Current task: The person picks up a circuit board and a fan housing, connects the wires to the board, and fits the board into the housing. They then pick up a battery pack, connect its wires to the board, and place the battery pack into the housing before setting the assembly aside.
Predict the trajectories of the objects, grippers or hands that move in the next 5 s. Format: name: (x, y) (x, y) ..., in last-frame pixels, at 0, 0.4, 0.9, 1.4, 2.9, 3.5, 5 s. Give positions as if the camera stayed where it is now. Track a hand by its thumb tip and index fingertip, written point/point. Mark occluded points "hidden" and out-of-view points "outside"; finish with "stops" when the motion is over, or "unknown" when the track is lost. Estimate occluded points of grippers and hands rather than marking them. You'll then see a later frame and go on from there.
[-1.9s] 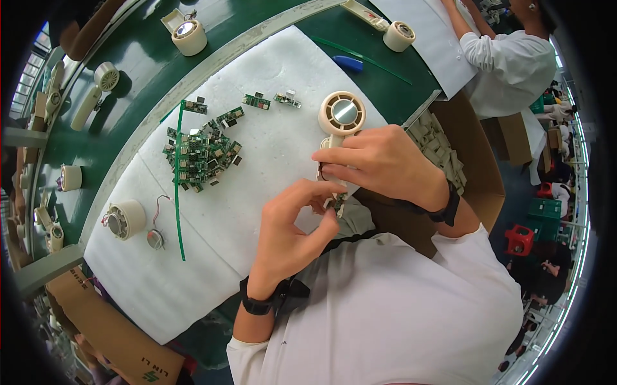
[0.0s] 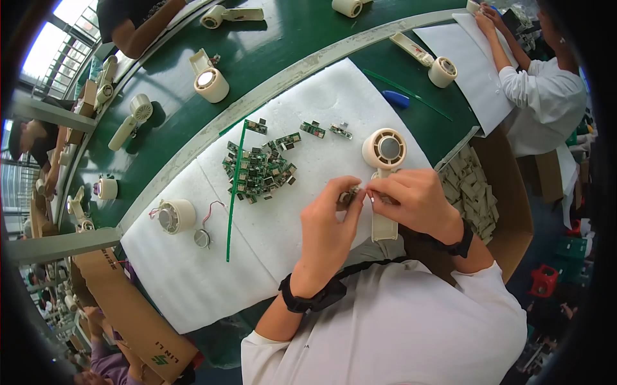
cream fan housing: (385, 176) (390, 173) (394, 170) (391, 180) (379, 177) (385, 177) (297, 60)
small green circuit board: (350, 195) (368, 183) (379, 175) (380, 181) (362, 186) (370, 185) hidden
small green circuit board: (340, 131) (340, 131) (340, 131) (340, 131) (340, 131) (340, 131) (353, 143)
left hand: (361, 197)/(357, 182) (358, 194)/(355, 162) (359, 195)/(362, 167) (358, 203)/(364, 181) (369, 195)/(370, 175) (369, 200)/(372, 174) (342, 153)/(347, 140)
right hand: (376, 196)/(375, 188) (374, 188)/(376, 182) (376, 191)/(377, 183) (372, 197)/(372, 190) (389, 184)/(385, 175) (387, 188)/(383, 181) (291, 22)/(292, 11)

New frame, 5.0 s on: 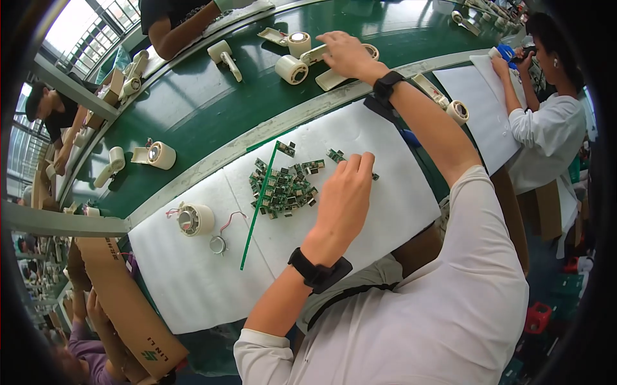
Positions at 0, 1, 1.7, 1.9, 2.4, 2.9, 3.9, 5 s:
cream fan housing: (301, 64) (399, 204) stops
small green circuit board: (371, 174) (375, 240) (375, 241) (361, 216) (380, 207) stops
left hand: (360, 183)/(366, 171) (376, 250)/(375, 231) (376, 250)/(376, 233) (363, 227)/(363, 209) (373, 217)/(377, 198) (374, 217)/(380, 198) stops
right hand: (324, 50)/(326, 38) (395, 229)/(399, 225) (386, 212)/(385, 205) (387, 213)/(386, 207) (391, 209)/(392, 204) (390, 212)/(391, 208) (395, 235)/(384, 226) (393, 236)/(387, 230)

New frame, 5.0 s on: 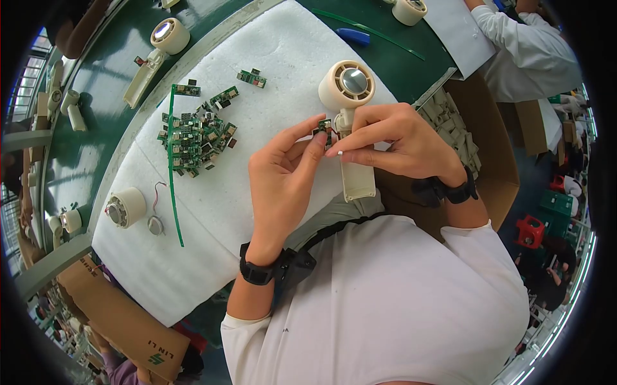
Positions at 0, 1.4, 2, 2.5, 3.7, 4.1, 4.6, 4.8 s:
cream fan housing: (351, 117) (352, 116) (344, 114) outside (141, 16) stops
cream fan housing: (404, 7) (404, 7) (404, 7) (404, 7) (329, 113) (330, 120) stops
small green circuit board: (323, 128) (336, 127) (318, 142) hidden hidden hidden hidden hidden
small green circuit board: (252, 78) (252, 78) (252, 78) (260, 91) hidden hidden (319, 190) (283, 154)
left hand: (323, 141)/(321, 117) (326, 146)/(333, 118) (272, 112)/(268, 77) (272, 113)/(275, 94) (347, 190)/(344, 182) (347, 198)/(343, 186) (335, 194)/(327, 179) (295, 163)/(284, 147)
right hand: (348, 160)/(338, 154) (346, 136)/(344, 128) (337, 97)/(311, 62) (223, 0)/outside (328, 145)/(309, 133) (335, 148)/(311, 143) (314, 142)/(314, 133) (316, 136)/(310, 126)

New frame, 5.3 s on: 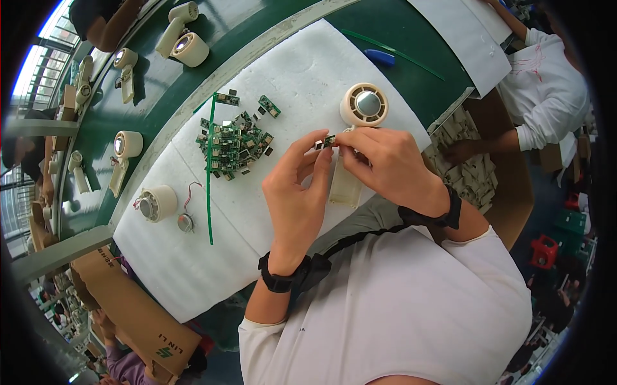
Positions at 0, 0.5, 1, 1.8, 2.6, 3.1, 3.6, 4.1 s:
small green circuit board: (325, 142) (330, 142) (343, 143) (333, 139) (342, 141) (347, 146) stops
left hand: (328, 155)/(321, 134) (325, 158)/(323, 134) (337, 160)/(337, 133) (334, 153)/(327, 132) (341, 152)/(341, 135) (346, 156)/(346, 139) (343, 161)/(344, 137) (342, 161)/(347, 135)
right hand: (344, 150)/(341, 142) (345, 149)/(343, 141) (357, 147)/(354, 139) (379, 151)/(368, 131) (361, 161)/(352, 155) (367, 156)/(365, 150) (366, 142)/(361, 136) (367, 147)/(362, 138)

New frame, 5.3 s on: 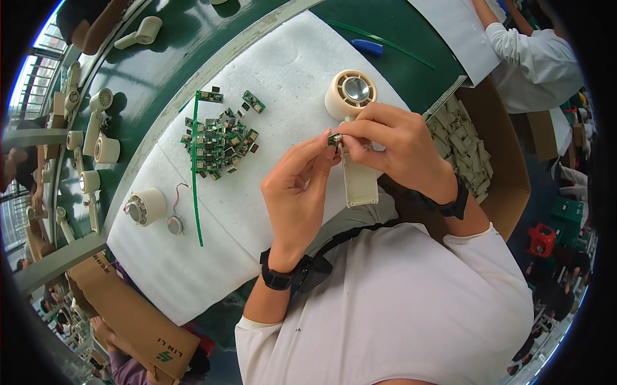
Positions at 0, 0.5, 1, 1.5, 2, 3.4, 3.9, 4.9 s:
cream fan housing: (354, 126) (356, 129) (341, 128) (124, 75) (121, 93) stops
cream fan housing: hidden outside outside outside (201, 8) (340, 111) (343, 110) (350, 107)
small green circuit board: (335, 140) (339, 142) (323, 156) (134, 67) (109, 100) stops
small green circuit board: (253, 102) (253, 102) (253, 102) (253, 102) (253, 102) (314, 145) (325, 157) (324, 120)
left hand: (330, 155)/(330, 129) (330, 156)/(334, 134) (287, 187)/(278, 160) (205, 220)/(197, 206) (239, 174)/(224, 153) (307, 135)/(313, 134) (336, 161)/(327, 141) (319, 137)/(319, 110)
right hand: (352, 140)/(346, 132) (348, 145)/(342, 137) (337, 114)/(323, 83) (170, 28)/(174, 10) (188, 14)/outside (335, 141)/(324, 130) (330, 132)/(325, 121) (340, 128)/(337, 121)

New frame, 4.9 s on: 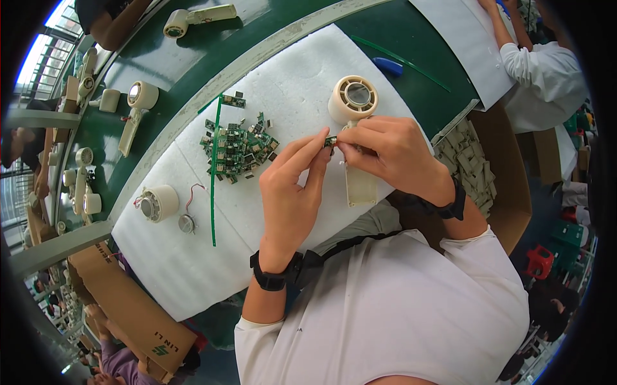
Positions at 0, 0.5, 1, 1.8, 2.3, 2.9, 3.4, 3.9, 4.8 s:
cream fan housing: (356, 130) (351, 140) (349, 126) (347, 132) (343, 133) (339, 140) (340, 140) (329, 141) (128, 86)
left hand: (325, 157)/(327, 132) (328, 166)/(328, 140) (326, 148)/(324, 125) (325, 153)/(325, 130) (318, 155)/(322, 130) (324, 162)/(327, 140) (324, 160)/(321, 134) (223, 234)/(203, 221) (197, 246)/(189, 241)
right hand: (345, 149)/(343, 143) (341, 159)/(339, 151) (350, 152)/(336, 131) (345, 137)/(343, 131) (345, 143)/(339, 136) (339, 153)/(337, 147) (334, 149)/(334, 139) (330, 119)/(309, 90) (101, 74)/(91, 58)

